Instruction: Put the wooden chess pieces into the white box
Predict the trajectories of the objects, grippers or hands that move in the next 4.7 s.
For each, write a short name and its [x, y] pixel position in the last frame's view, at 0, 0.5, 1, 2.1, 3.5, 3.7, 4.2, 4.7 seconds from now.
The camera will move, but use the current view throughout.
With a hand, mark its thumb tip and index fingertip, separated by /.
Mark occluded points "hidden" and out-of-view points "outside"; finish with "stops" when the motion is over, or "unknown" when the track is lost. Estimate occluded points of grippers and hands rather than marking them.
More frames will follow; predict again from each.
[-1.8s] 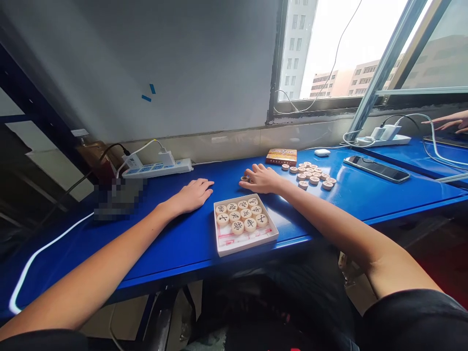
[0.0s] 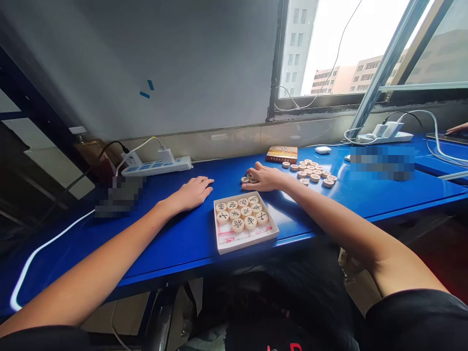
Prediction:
wooden chess piece, black character: hidden hidden hidden hidden [262, 169] [262, 168] [227, 231] [225, 227]
right hand: [243, 186]/[248, 176] [241, 180]/[246, 176] [241, 184]/[244, 176] [246, 178]/[248, 178] [262, 178]/[259, 171] [257, 180]/[252, 173] [230, 236]/[220, 224] [250, 182]/[246, 177]

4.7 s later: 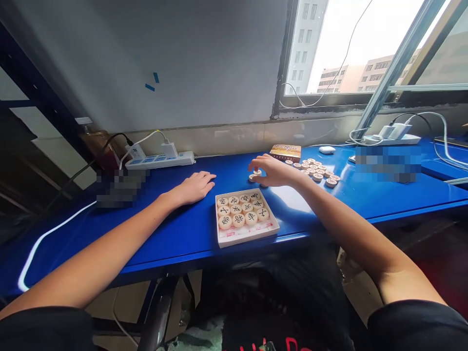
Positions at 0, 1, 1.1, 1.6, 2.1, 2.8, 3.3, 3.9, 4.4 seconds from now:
wooden chess piece, black character: [253, 177] [229, 234] stops
wooden chess piece, black character: [258, 173] [258, 173] [258, 173] [255, 175] [237, 213] [243, 229] stops
wooden chess piece, black character: [266, 182] [266, 182] [266, 182] [266, 182] [266, 182] [266, 182] [266, 179] [255, 225] [255, 225]
right hand: [252, 179]/[248, 173] [231, 208]/[226, 205] [240, 185]/[235, 181] [254, 178]/[248, 174] [242, 215]/[226, 209] [258, 180]/[251, 173] [265, 186]/[254, 181] [253, 201]/[242, 189] unknown

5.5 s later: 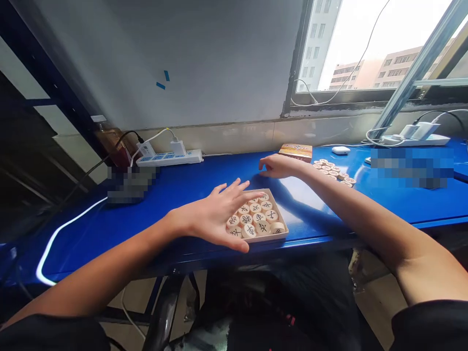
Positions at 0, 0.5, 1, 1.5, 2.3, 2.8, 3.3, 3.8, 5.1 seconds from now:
white square box: [255, 216] [250, 201] [244, 194] [244, 198] [238, 187] [239, 190] [237, 186] [237, 189] [228, 182]
left hand: [248, 254]/[264, 195] [247, 220]/[251, 180] [243, 214]/[246, 180] [241, 213]/[246, 183] [238, 208]/[242, 181] [237, 208]/[244, 176] [237, 205]/[242, 172] [236, 204]/[240, 171] [227, 188]/[224, 160]

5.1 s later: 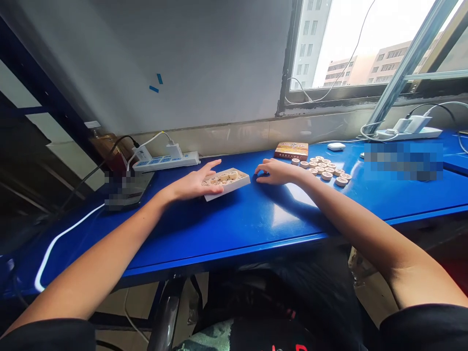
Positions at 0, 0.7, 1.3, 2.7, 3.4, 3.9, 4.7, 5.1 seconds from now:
white square box: [225, 182] [235, 193] [237, 185] [237, 193] stops
left hand: [224, 189]/[220, 160] [233, 209]/[235, 171] [234, 209]/[238, 165] [230, 188]/[233, 179] [228, 187]/[231, 173] [214, 185]/[217, 192] [216, 178]/[218, 176] [217, 184]/[217, 176]
right hand: [257, 180]/[255, 176] [257, 180]/[254, 176] [257, 180]/[255, 175] [250, 180]/[242, 183] [242, 182]/[239, 183] [237, 191]/[232, 187] [253, 160]/[253, 163] [257, 165]/[258, 164]

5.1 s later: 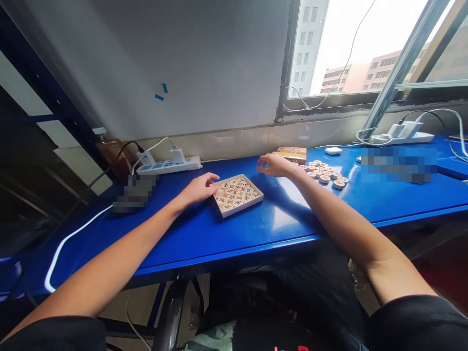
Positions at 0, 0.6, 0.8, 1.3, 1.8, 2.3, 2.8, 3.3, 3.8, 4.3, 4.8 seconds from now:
right hand: [257, 170]/[258, 169] [259, 172]/[260, 170] [258, 174]/[259, 171] [250, 173]/[248, 172] [229, 201]/[224, 201] [230, 208]/[226, 214] [227, 208]/[227, 216] [246, 189]/[243, 191] [256, 179]/[253, 178] [272, 167]/[272, 168] [288, 167]/[284, 164]

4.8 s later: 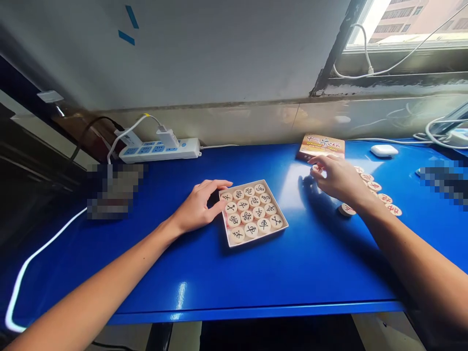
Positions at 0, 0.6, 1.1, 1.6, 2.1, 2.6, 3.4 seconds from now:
white square box: [252, 213] [274, 230] stops
wooden chess piece, red character: [317, 171] [281, 191] [275, 208] [263, 202] [261, 212] [265, 208] hidden
left hand: [224, 201]/[230, 186] [251, 215]/[253, 193] [234, 190]/[240, 182] [238, 190]/[244, 183] [240, 193]/[244, 186] [239, 191]/[242, 184] [250, 201]/[252, 192]
right hand: [313, 173]/[308, 166] [276, 194]/[274, 193] [274, 210]/[278, 208] [263, 207]/[265, 204] [263, 216]/[265, 219] [261, 212]/[264, 213] [328, 177]/[325, 172]

